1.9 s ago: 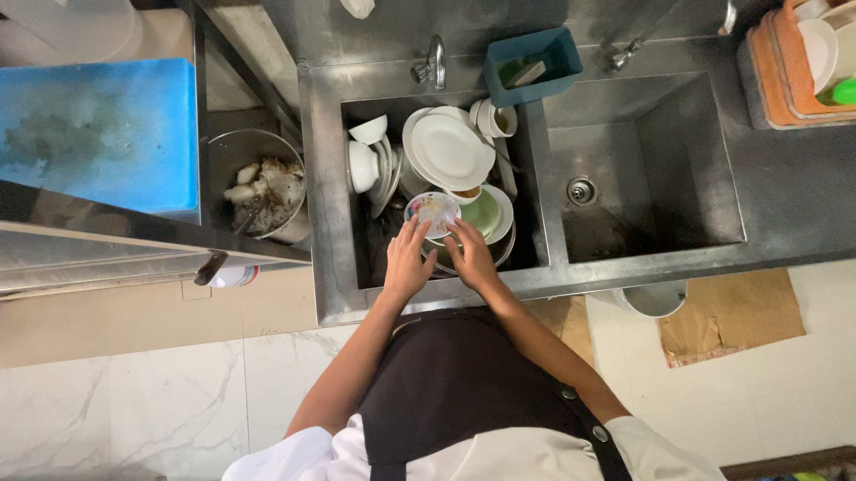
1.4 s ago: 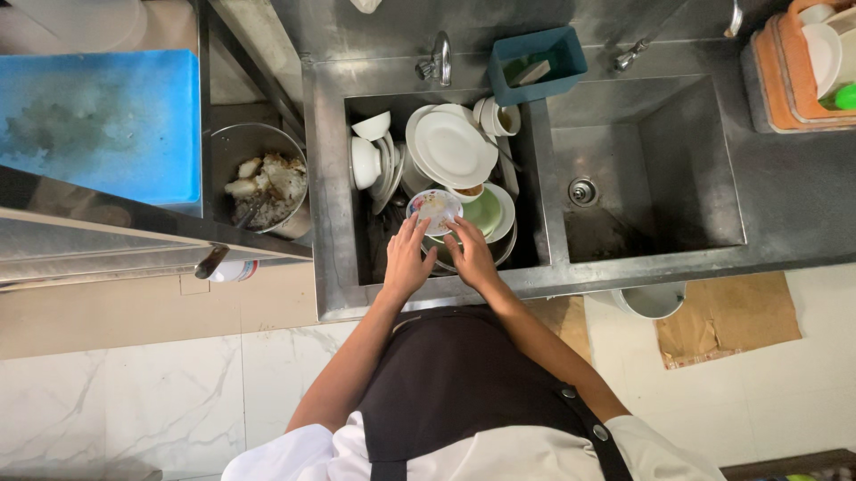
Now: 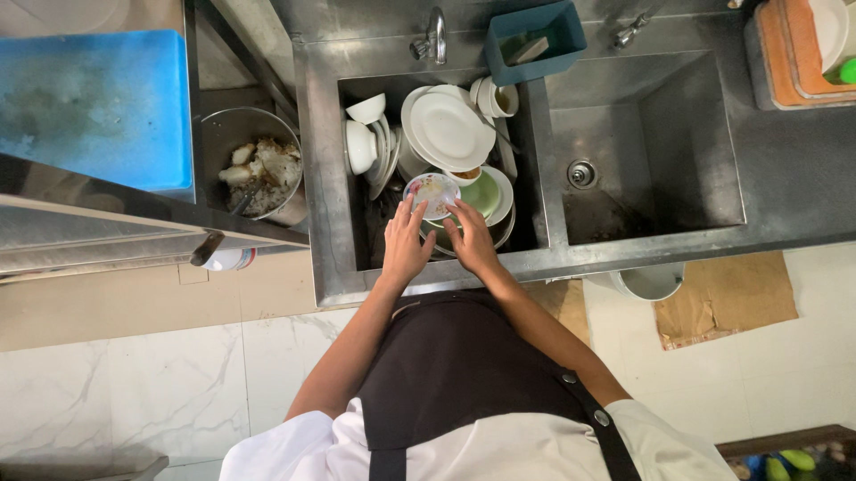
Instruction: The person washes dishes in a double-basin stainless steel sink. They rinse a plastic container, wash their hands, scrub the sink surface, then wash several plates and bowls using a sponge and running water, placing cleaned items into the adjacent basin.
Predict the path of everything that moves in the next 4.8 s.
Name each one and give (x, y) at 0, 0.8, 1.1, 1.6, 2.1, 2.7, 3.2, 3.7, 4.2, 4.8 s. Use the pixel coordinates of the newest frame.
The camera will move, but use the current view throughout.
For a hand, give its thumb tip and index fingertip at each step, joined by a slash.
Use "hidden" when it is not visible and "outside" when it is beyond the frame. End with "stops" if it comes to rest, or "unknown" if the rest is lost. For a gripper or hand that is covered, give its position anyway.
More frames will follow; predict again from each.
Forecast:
translucent plastic soap cup: hidden hidden hidden hidden hidden outside outside outside (707, 249) (484, 98)
left hand: (433, 235)/(423, 201) (435, 229)/(422, 196) (449, 186)/(438, 158) (574, 230)/(578, 213) (706, 295)/(706, 276) (839, 305)/(846, 283) (830, 354)/(812, 327) (800, 368)/(780, 339) (593, 332)/(582, 308) (499, 307)/(486, 280)
right hand: (444, 222)/(448, 205) (451, 224)/(455, 206) (467, 195)/(470, 170) (585, 242)/(586, 222) (792, 304)/(790, 291) outside outside outside (665, 250)/(684, 248) (492, 87)/(493, 88)

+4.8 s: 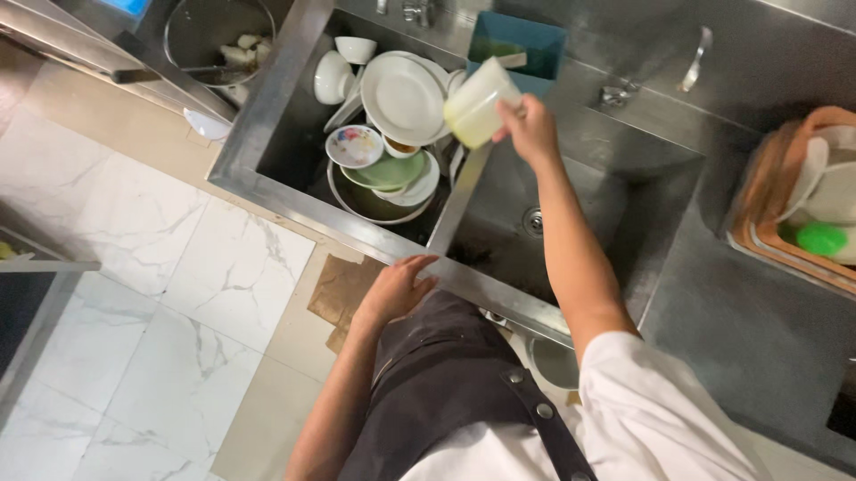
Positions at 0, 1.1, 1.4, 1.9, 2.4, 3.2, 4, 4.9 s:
translucent plastic soap cup: (481, 103) (551, 1) (571, 3) (578, 14) (637, 22) (519, 39) (533, 45) (533, 45)
teal plastic sponge tub: (518, 51) (518, 51) (518, 51) (539, 52) (552, 64) (381, 70) (375, 94) (421, 85)
chrome tap handle: (416, 13) (416, 13) (416, 13) (416, 13) (416, 13) (416, 13) (413, 22) (439, 23)
left hand: (437, 281)/(436, 257) (405, 179)/(415, 167) (429, 168)/(437, 159) (540, 80)/(513, 90) (521, 85)/(507, 74) (348, 94)/(348, 85) (351, 121)/(353, 110) (391, 104)/(390, 112)
right hand: (499, 104)/(502, 107) (591, 36)/(565, 42) (606, 44)/(580, 46) (615, 52)/(598, 52) (619, 67)/(634, 70) (482, 59)/(498, 51) (404, 32)/(409, 33) (452, 121)/(454, 121)

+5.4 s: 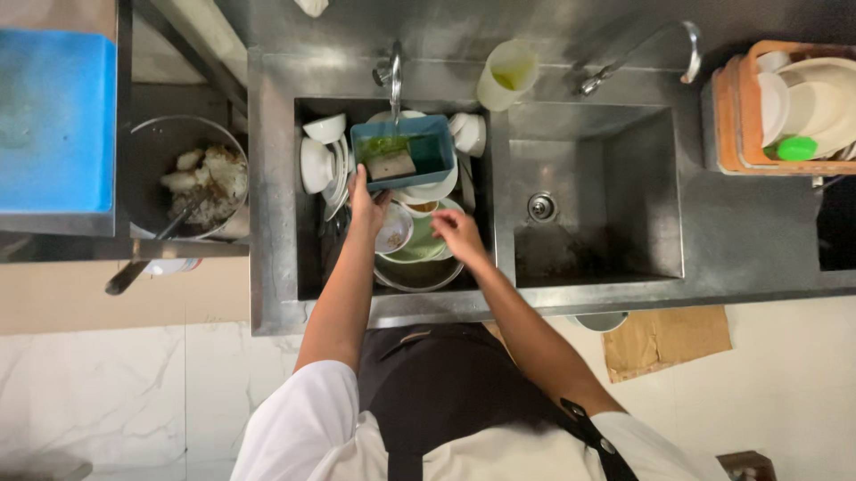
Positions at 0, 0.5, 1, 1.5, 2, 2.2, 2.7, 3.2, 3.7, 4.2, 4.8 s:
translucent plastic soap cup: (507, 75) (507, 75) (507, 75) (507, 75) (545, 57) (560, 59) (540, 71) stops
teal plastic sponge tub: (403, 152) (411, 159) (416, 165) (424, 166) (424, 151) (425, 148) (426, 148) (419, 138) (425, 142) (430, 144) (461, 120)
left hand: (359, 170)/(360, 172) (368, 171)/(374, 173) (377, 176)/(370, 174) (382, 175)/(377, 175) (376, 169)/(376, 167) (378, 168)/(376, 168) (379, 169)/(381, 170) (371, 171)/(378, 172) (381, 167)/(378, 166) (389, 167)/(384, 169) (408, 150)/(410, 149)
right hand: (435, 225)/(432, 218) (430, 236)/(425, 236) (430, 233)/(425, 232) (487, 154)/(485, 152) (550, 57)/(544, 49) (549, 67)/(561, 60) (471, 171)/(477, 171) (423, 167)/(415, 178) (427, 177)/(419, 182) (436, 177)/(426, 180) (470, 147)/(461, 148)

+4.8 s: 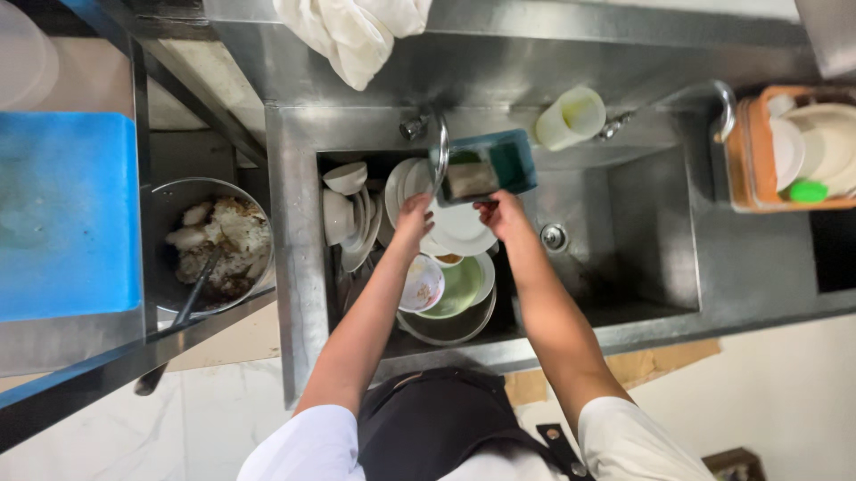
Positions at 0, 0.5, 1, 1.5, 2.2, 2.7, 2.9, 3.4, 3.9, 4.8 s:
teal plastic sponge tub: (483, 167) (562, 11) stops
long gooseneck faucet: (682, 94) (682, 94) (682, 94) (682, 94) (682, 94) (700, 5) (736, 34) stops
chrome tap handle: (412, 128) (412, 128) (387, 132) (413, 80) outside stops
left hand: (427, 198)/(427, 194) (427, 177)/(431, 184) (393, 117)/(393, 119) (430, 198)/(427, 204) (598, 100)/(579, 77) (571, 27)/(578, 44) (580, 60)/(598, 71) (628, 60)/(644, 71) (604, 156)/(608, 168) (595, 165)/(601, 181)
right hand: (490, 190)/(479, 191) (496, 146)/(484, 152) (412, 189)/(408, 196) (451, 210)/(442, 212) (614, 183)/(598, 178) (661, 111)/(644, 110) (673, 81)/(659, 71) (674, 81)/(657, 74) (632, 175)/(633, 166) (638, 199)/(635, 190)

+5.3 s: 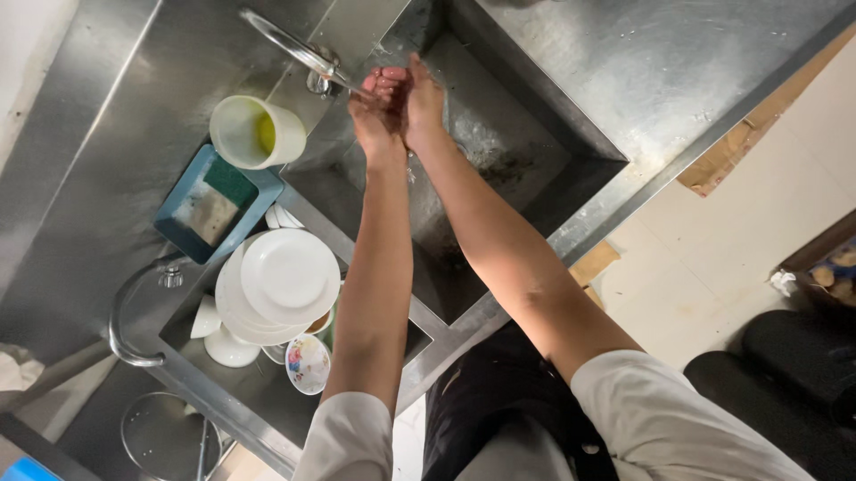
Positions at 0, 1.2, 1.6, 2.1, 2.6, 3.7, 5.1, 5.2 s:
left hand: (354, 89)/(377, 72) (342, 82)/(357, 58) (324, 99)/(343, 81) (338, 194)/(351, 170) (365, 135)/(381, 112) (336, 103)/(362, 82) (350, 67)/(373, 55) (373, 59)/(392, 64)
right hand: (416, 57)/(391, 76) (384, 42)/(370, 62) (361, 52)/(351, 75) (354, 162)/(368, 182) (420, 100)/(404, 109) (389, 63)/(369, 82) (408, 32)/(385, 51) (438, 52)/(412, 71)

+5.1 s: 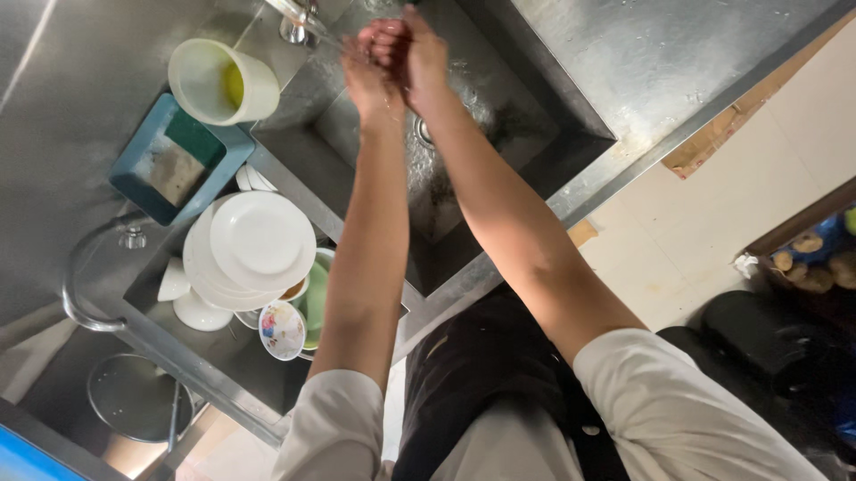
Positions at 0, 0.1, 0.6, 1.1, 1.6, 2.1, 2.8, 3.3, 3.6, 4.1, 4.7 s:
left hand: (347, 43)/(373, 31) (374, 35)/(394, 42) (473, 174)/(466, 177) (473, 202)/(470, 192) (467, 213)/(469, 196) (451, 194)/(452, 174) (444, 170)/(432, 152) (427, 172)/(412, 157) (452, 175)/(438, 158) (406, 174)/(389, 159) (396, 151)/(375, 140)
right hand: (414, 9)/(389, 29) (447, 33)/(418, 53) (383, 117)/(375, 136) (443, 188)/(448, 181) (369, 144)/(364, 135) (388, 162)/(397, 170) (422, 137)/(418, 132) (413, 127)/(412, 125) (420, 157)/(421, 161) (440, 177)/(438, 174) (421, 168)/(406, 150)

